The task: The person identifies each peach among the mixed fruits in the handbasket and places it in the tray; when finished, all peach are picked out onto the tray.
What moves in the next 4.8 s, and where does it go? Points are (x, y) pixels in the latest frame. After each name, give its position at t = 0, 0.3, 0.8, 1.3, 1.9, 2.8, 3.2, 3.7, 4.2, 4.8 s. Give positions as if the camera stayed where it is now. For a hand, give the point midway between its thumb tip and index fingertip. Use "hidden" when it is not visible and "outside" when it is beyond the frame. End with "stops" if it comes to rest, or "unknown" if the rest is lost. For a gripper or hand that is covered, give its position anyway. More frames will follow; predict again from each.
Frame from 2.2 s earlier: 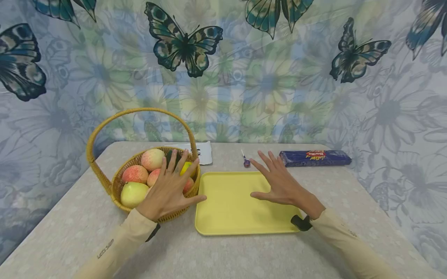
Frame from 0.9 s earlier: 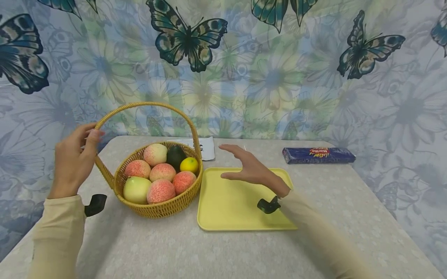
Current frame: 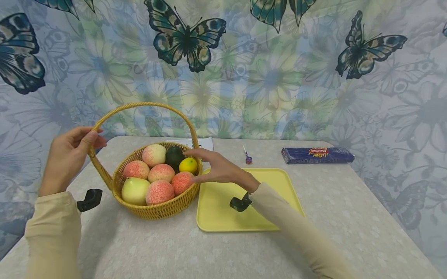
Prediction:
right hand: (181, 167) (171, 176) (160, 185) (154, 190) (153, 193) (153, 192) (153, 193) (154, 192) (155, 190) (154, 182)

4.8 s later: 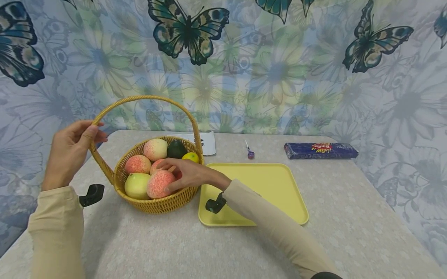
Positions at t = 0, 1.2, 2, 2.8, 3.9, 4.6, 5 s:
pink-red peach: (161, 184) (163, 173) (176, 168) (190, 162) (210, 163) (219, 165) (220, 167)
right hand: (155, 179) (159, 168) (172, 159) (186, 154) (206, 157) (214, 160) (215, 162)

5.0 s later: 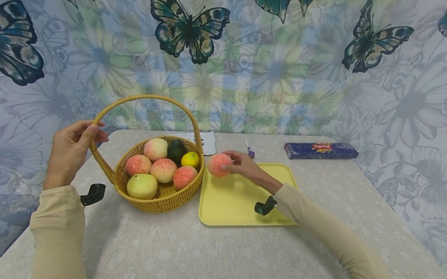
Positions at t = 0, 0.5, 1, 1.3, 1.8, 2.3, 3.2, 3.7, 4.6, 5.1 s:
pink-red peach: (220, 166) (220, 168) (221, 168) (220, 169) (220, 170) (218, 169) (219, 172) (219, 175) stops

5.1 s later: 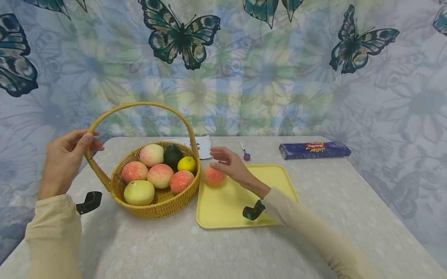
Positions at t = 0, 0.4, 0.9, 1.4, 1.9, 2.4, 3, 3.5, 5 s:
pink-red peach: (182, 183) (182, 183) (182, 183) (182, 183) (182, 183) (182, 183) (181, 181) (181, 182) (183, 159)
right hand: (205, 157) (194, 160) (179, 163) (174, 172) (171, 179) (171, 182) (170, 180) (171, 180) (173, 153)

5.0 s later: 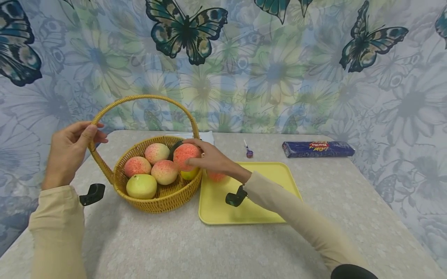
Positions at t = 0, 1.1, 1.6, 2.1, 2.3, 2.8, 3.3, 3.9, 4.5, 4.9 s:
pink-red peach: (186, 157) (209, 157) (216, 161) (223, 158) (224, 159) (230, 160) (235, 163) (238, 165) (242, 166) (244, 167)
right hand: (178, 152) (202, 152) (209, 155) (216, 153) (218, 152) (224, 154) (228, 157) (233, 158) (236, 161) (239, 161)

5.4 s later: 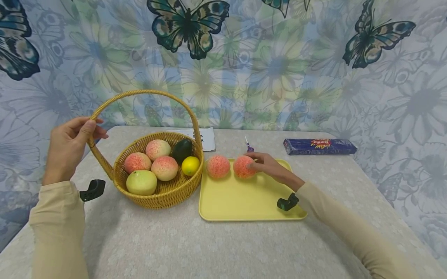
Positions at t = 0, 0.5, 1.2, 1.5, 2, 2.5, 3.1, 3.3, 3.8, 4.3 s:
right hand: (240, 160) (241, 159) (240, 159) (239, 159) (240, 159) (234, 148) (205, 150) (194, 150) (172, 153) (162, 158)

